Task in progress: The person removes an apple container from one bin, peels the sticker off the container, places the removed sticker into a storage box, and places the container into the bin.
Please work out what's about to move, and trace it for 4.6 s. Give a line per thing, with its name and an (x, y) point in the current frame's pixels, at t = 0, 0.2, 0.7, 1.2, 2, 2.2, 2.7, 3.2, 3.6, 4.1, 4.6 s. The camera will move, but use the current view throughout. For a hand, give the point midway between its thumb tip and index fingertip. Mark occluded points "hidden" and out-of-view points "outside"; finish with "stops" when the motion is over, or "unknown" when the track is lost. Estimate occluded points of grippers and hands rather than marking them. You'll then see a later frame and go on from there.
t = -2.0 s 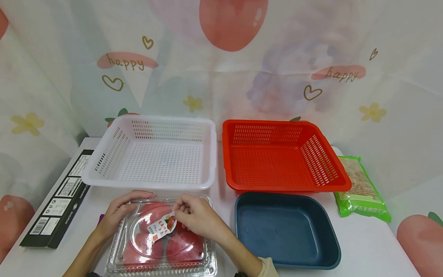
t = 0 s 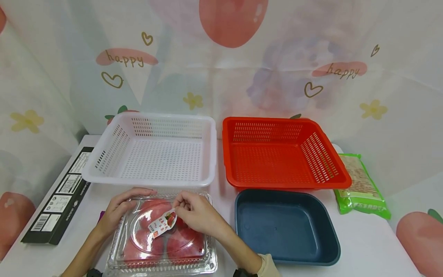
white fruit label sticker: (163, 223) (162, 223) (164, 218) (164, 213) (196, 231) (203, 226) (255, 203) (263, 201) (264, 208) (268, 220) (268, 219)
right hand: (184, 210) (184, 209) (185, 206) (186, 202) (215, 218) (223, 215) (272, 198) (279, 197) (279, 202) (281, 212) (278, 210)

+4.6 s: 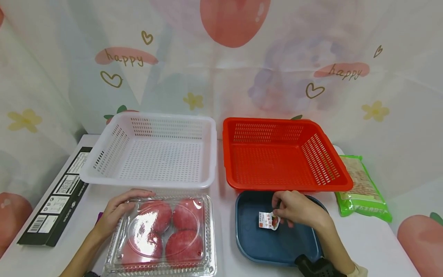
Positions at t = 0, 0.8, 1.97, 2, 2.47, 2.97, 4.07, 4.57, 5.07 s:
white fruit label sticker: (269, 221) (266, 228) (267, 227) (267, 227) (269, 228) (268, 228) (264, 231) stops
right hand: (279, 212) (273, 224) (279, 227) (279, 227) (278, 228) (277, 229) (251, 220) (216, 215) (213, 228)

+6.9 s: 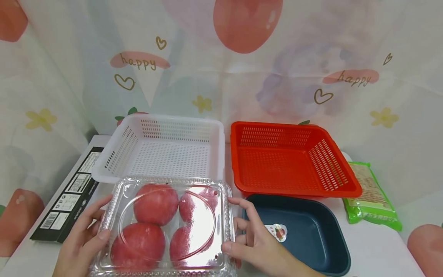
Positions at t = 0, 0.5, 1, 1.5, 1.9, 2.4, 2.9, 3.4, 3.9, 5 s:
clear plastic container of apples: (168, 227) (170, 216) (172, 182) (176, 159) (174, 143) (170, 143) (168, 144) (167, 151) stops
left hand: (120, 211) (122, 199) (129, 168) (140, 148) (142, 130) (145, 130) (146, 135) (145, 141) (146, 144) unknown
right hand: (235, 217) (235, 203) (233, 174) (229, 155) (219, 136) (206, 139) (205, 140) (202, 146) (202, 147) unknown

